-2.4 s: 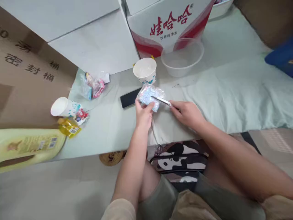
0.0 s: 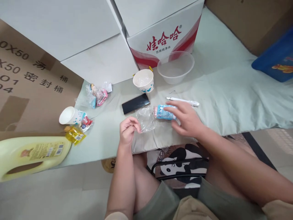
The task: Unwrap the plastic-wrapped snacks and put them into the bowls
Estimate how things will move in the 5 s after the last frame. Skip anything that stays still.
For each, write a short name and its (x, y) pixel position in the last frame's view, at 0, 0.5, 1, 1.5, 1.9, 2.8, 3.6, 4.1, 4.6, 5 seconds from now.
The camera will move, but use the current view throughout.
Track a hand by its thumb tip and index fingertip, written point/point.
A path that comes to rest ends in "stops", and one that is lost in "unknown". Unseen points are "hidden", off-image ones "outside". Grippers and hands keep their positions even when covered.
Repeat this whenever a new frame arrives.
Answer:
blue snack packets: (165, 112) (166, 115) (166, 115) (166, 115) (170, 115) hidden (169, 85) (164, 84) (167, 88) (167, 88)
clear plastic wrap: (147, 119) (157, 130) (158, 133) (162, 136) (160, 135) (165, 134) (165, 132) (165, 133) (165, 131) (156, 135)
left hand: (136, 128)/(136, 124) (151, 122)/(147, 113) (153, 122)/(154, 116) (153, 113)/(150, 119) (146, 113)/(145, 117) (153, 121)/(153, 127) (153, 123)/(152, 127) (153, 124)/(153, 128) (152, 122)/(151, 127) (144, 116)/(143, 122)
right hand: (173, 119)/(162, 110) (171, 125)/(178, 131) (172, 125)/(175, 127) (164, 128)/(163, 113) (170, 119)/(166, 112) unknown

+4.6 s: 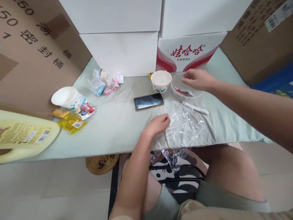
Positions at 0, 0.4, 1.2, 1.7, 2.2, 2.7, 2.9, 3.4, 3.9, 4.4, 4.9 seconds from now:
clear plastic wrap: (181, 131) (170, 134) (171, 128) (173, 125) (176, 122) (184, 124) (184, 121) (178, 118) (181, 121) (179, 121) (179, 128)
left hand: (168, 120)/(167, 125) (162, 113)/(161, 119) (153, 110)/(142, 101) (173, 141)/(180, 133) (167, 129)/(174, 134) (168, 133)/(162, 129) (164, 126)/(157, 118) (153, 113)/(151, 116) (156, 112)/(156, 114) (156, 113)/(154, 108) (165, 117)/(163, 112)
right hand: (183, 84)/(182, 82) (189, 136)/(179, 130) (202, 141)/(197, 136) (211, 122)/(203, 121) (196, 136)/(194, 129) (211, 111)/(204, 119) (209, 109)/(205, 118) (204, 112)/(200, 116) (209, 118)/(206, 122) (202, 123)/(203, 111) (189, 125)/(186, 113)

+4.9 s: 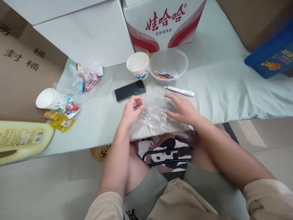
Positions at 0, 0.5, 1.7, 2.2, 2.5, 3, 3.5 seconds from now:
clear plastic wrap: (159, 116) (160, 109) (154, 113) (158, 107) (159, 109) (159, 107) (161, 98)
left hand: (145, 106)/(142, 101) (150, 107)/(152, 102) (147, 107)/(140, 94) (155, 107)/(154, 105) (150, 104)/(146, 101) (150, 107)/(147, 102) (165, 106)/(161, 94)
right hand: (169, 111)/(166, 99) (167, 101)/(171, 101) (165, 104)/(170, 89) (163, 105)/(165, 101) (164, 104)/(163, 101) (164, 107)/(168, 95) (161, 105)/(163, 106)

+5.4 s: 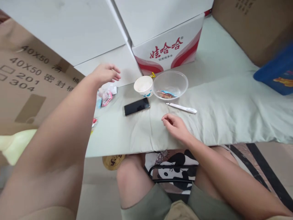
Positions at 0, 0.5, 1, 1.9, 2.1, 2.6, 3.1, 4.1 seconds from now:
white utility knife: (182, 108) (182, 108) (182, 108) (182, 108) (182, 108) (182, 108) (164, 114) (182, 111)
pink snack packets: (107, 97) (108, 97) (105, 90) (157, 118) (152, 116) (144, 115) (148, 111) (159, 125)
clear plastic wrap: (106, 96) (107, 96) (106, 89) (157, 118) (152, 116) (144, 115) (148, 111) (154, 124)
left hand: (117, 77)/(121, 74) (113, 106)/(113, 103) (103, 92)/(100, 85) (153, 121)/(151, 113) (150, 120)/(147, 111) (145, 117)/(142, 113) (151, 117)/(141, 105) (150, 117)/(145, 112)
right hand: (163, 121)/(162, 122) (160, 124)/(156, 124) (159, 129)/(156, 127) (162, 119)/(167, 108) (157, 122)/(162, 117) (185, 113)/(184, 106) (166, 120)/(167, 126) (162, 132)/(157, 119)

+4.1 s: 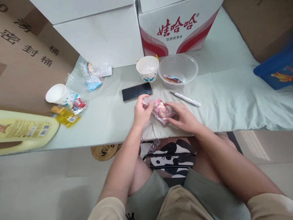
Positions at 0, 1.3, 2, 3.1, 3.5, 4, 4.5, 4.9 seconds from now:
pink snack packets: (163, 112) (161, 103) (162, 111) (180, 98) (193, 72) (173, 76) stops
clear plastic wrap: (158, 110) (157, 117) (157, 126) (156, 117) (158, 119) (160, 118) (155, 118) (161, 120)
left hand: (154, 102)/(148, 97) (137, 113)/(135, 110) (145, 96)/(141, 102) (141, 100)/(138, 104) (142, 102)/(141, 105) (142, 100)/(141, 106) (145, 106)/(141, 97) (150, 121)/(150, 110)
right hand: (167, 118)/(163, 105) (179, 114)/(175, 110) (168, 119)/(159, 106) (178, 104)/(179, 94) (185, 81)/(197, 65) (172, 69)/(176, 71) (175, 123)/(164, 112) (176, 119)/(171, 108)

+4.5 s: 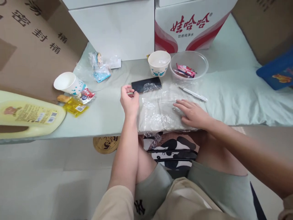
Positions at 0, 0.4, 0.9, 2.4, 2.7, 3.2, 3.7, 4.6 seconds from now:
clear plastic wrap: (164, 110) (170, 113) (169, 117) (168, 105) (172, 104) (172, 101) (170, 107) (167, 104)
left hand: (156, 98)/(153, 89) (158, 113)/(159, 103) (149, 104)/(148, 105) unknown
right hand: (183, 116)/(172, 106) (184, 112)/(180, 102) (195, 109)/(195, 112) (174, 101)/(177, 102) (176, 97)/(179, 97) (181, 95)/(178, 90) (183, 98)/(181, 100) (173, 99)/(172, 104)

